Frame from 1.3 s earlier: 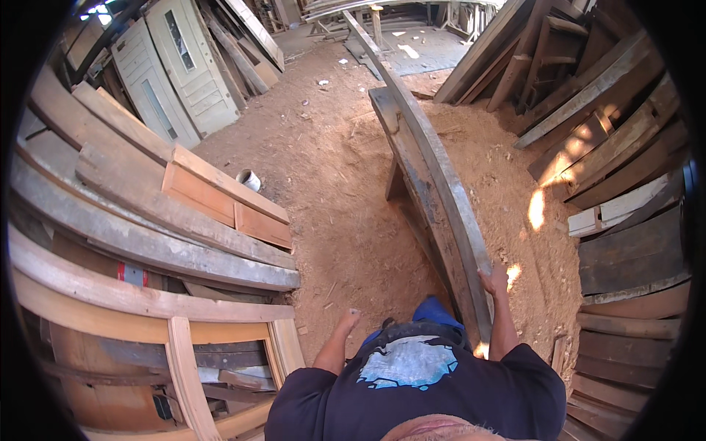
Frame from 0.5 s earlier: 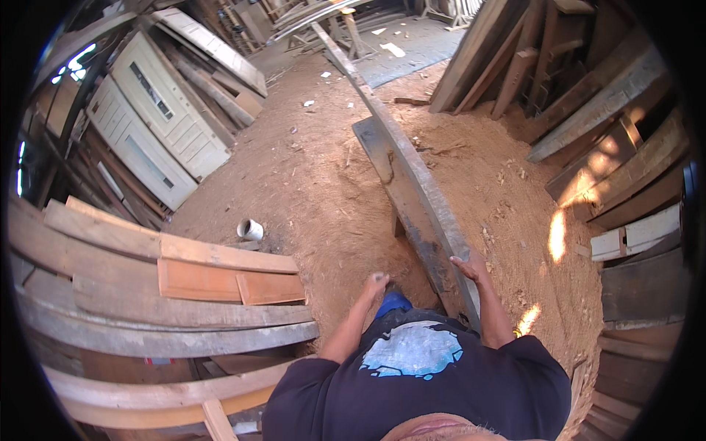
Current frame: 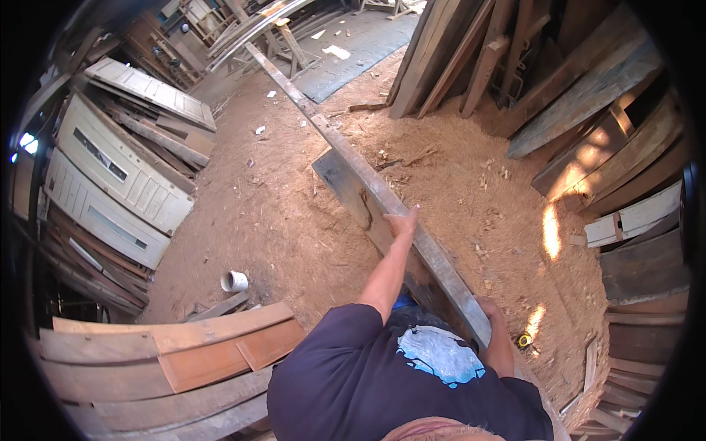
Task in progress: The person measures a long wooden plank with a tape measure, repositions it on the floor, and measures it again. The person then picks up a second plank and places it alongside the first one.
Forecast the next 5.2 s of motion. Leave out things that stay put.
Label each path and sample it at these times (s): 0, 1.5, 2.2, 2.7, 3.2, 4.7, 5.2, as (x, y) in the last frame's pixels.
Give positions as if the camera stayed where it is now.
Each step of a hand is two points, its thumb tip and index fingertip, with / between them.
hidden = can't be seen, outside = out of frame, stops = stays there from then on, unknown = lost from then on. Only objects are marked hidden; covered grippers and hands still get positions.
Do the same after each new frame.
long grey wooden plank: (397, 212) (385, 234) (393, 244) (391, 249) (390, 251) (411, 313) (379, 269)
yellow and black tape measure: (525, 341) (525, 341) (525, 341) (525, 341) (525, 341) (530, 336) (508, 342)
left hand: (418, 208)/(385, 214) (385, 234)/(391, 238) (374, 193)/(377, 187) (291, 248)/(388, 265) (393, 258)/(510, 295) (451, 301)/(452, 288) (454, 303)/(452, 289)
right hand: (474, 297)/(474, 300) (463, 306)/(471, 307) (459, 305)/(478, 297) (446, 303)/(464, 294) (446, 302)/(463, 293) (520, 338)/(530, 337) (506, 339)/(520, 336)

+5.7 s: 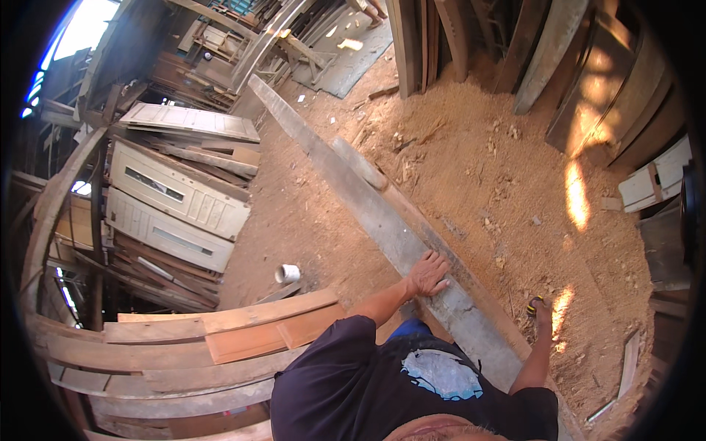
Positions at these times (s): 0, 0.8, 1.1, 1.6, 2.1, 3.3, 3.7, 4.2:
long grey wooden plank: (399, 240) (380, 210) (378, 213) (446, 198) stops
yellow and black tape measure: (534, 308) (444, 297) (432, 288) (354, 266) (362, 264) (365, 227) (354, 212) (354, 215)
left hand: (449, 283)/(445, 269) (418, 275)/(428, 252) (392, 269)/(399, 250) (386, 259)/(392, 261) (337, 194)/(343, 196) (370, 199)/(372, 199) (363, 196)/(369, 198) (361, 196)/(368, 197)
right hand: (534, 301)/(537, 299) (457, 287)/(475, 283) (443, 287)/(464, 279) (374, 265)/(391, 245) (408, 272)/(416, 261) (385, 234)/(395, 228) (376, 220)/(385, 214) (378, 224)/(387, 217)

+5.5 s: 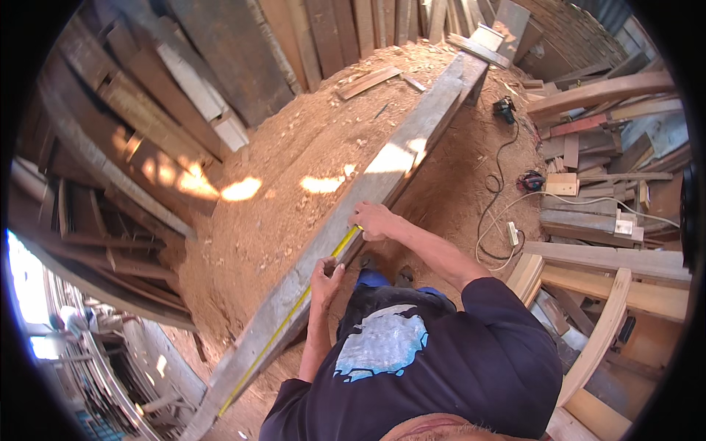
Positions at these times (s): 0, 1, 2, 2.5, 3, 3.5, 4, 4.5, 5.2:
yellow and black tape measure: (360, 224) (437, 114) (462, 86) (462, 88) (465, 83) (442, 97) (439, 124) (433, 139) (416, 150)
left hand: (341, 266)/(332, 260) (383, 187)/(379, 188) (398, 173)/(394, 173) (398, 175)/(392, 174) (398, 169)/(394, 169) (398, 155)/(386, 156) (346, 266)/(346, 263) (343, 282)/(340, 279) (334, 250)/(339, 246)
right hand: (367, 232)/(353, 225) (442, 117)/(432, 112) (467, 92)/(457, 88) (467, 93)/(458, 89) (469, 92)/(460, 86) (447, 101)/(437, 104) (442, 127)/(434, 135) (435, 141)/(430, 147) (417, 151)/(408, 153)

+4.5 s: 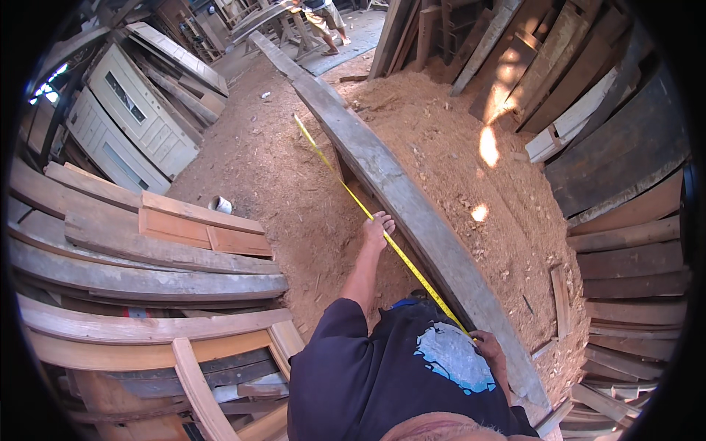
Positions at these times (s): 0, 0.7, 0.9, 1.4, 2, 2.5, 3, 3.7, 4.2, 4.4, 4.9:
yellow and black tape measure: (474, 341) (471, 320) (480, 334) (472, 308) (471, 302) (468, 299) (487, 346) (518, 393) (517, 392) (516, 393) (469, 386)
left hand: (379, 213)/(383, 212) (409, 215)/(412, 220) (388, 188)/(391, 194) (400, 205)/(400, 205) (414, 222)/(404, 210) (426, 266)/(432, 248) (417, 256)/(422, 239) (411, 250)/(416, 233) (412, 251)/(414, 232) (413, 251)/(414, 232) (444, 300)/(435, 288)
right hand: (471, 343)/(469, 337) (470, 322)/(472, 313) (478, 336)/(478, 330) (469, 309)/(472, 302) (466, 303)/(470, 296) (462, 298)/(466, 293) (486, 350)/(495, 340) (511, 399)/(519, 388) (511, 399)/(519, 388) (512, 398)/(519, 388) (470, 391)/(472, 383)

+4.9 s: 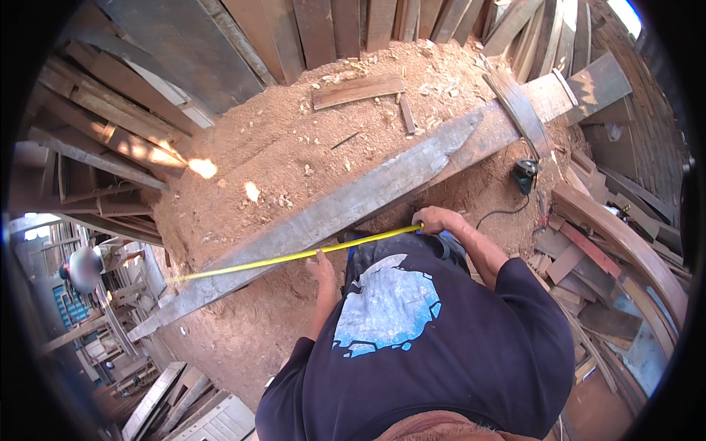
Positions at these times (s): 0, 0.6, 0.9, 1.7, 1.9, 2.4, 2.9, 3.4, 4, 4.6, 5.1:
yellow and black tape measure: (421, 226) (414, 210) (369, 206) (303, 237) (288, 243) (257, 258) (260, 249) (292, 234) (358, 143) hidden hidden
left hand: (316, 251)/(309, 253) (342, 229)/(346, 230) (333, 252)/(337, 253) (328, 317)/(333, 319) (330, 309)/(335, 309) (333, 321)/(340, 319) (255, 313)/(248, 316) (246, 259)/(228, 251) (279, 258)/(257, 246) (278, 266)/(255, 252) (279, 265)/(258, 250)
right hand: (421, 233)/(416, 225) (415, 217)/(410, 213) (373, 212)/(364, 202) (310, 215)/(310, 203) (271, 241)/(268, 228) (253, 260)/(244, 248) (260, 257)/(250, 239) (287, 240)/(292, 226) (351, 148)/(353, 144) (358, 135)/(360, 136) (421, 122)/(426, 124)

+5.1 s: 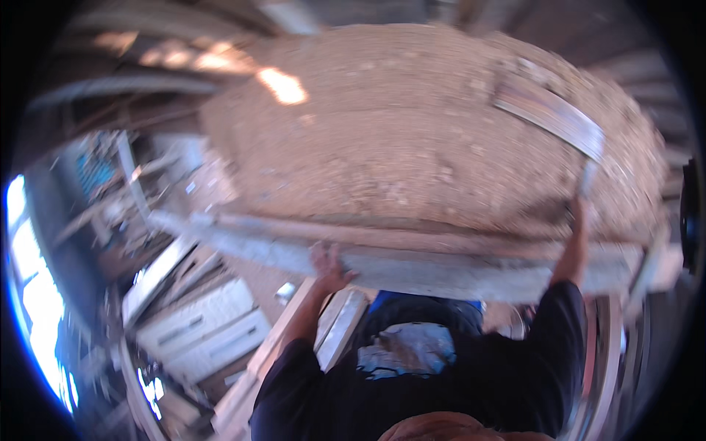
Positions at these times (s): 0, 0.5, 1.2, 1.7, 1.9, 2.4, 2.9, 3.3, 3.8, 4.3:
long grey wooden plank: (303, 256) (303, 256) (303, 256) (303, 256) (303, 256) (241, 244) (234, 239) (226, 245) (242, 236) (243, 240)
yellow and black tape measure: hidden (560, 218) (442, 230) (411, 268) (414, 259) (412, 231) (405, 228) (398, 226) (390, 222) (346, 234)
thin dark pencil: hidden hidden (433, 205) (402, 259) (405, 254) hidden hidden hidden (376, 214) (336, 229)
right hand: (576, 197)/(577, 201) (552, 198)/(552, 205) (428, 206)/(422, 204) (403, 246)/(397, 250) (399, 243)/(399, 244) (387, 217)/(403, 213) (387, 236)/(393, 222) (382, 239)/(390, 226) (365, 207)/(371, 210) (329, 216)/(331, 221)

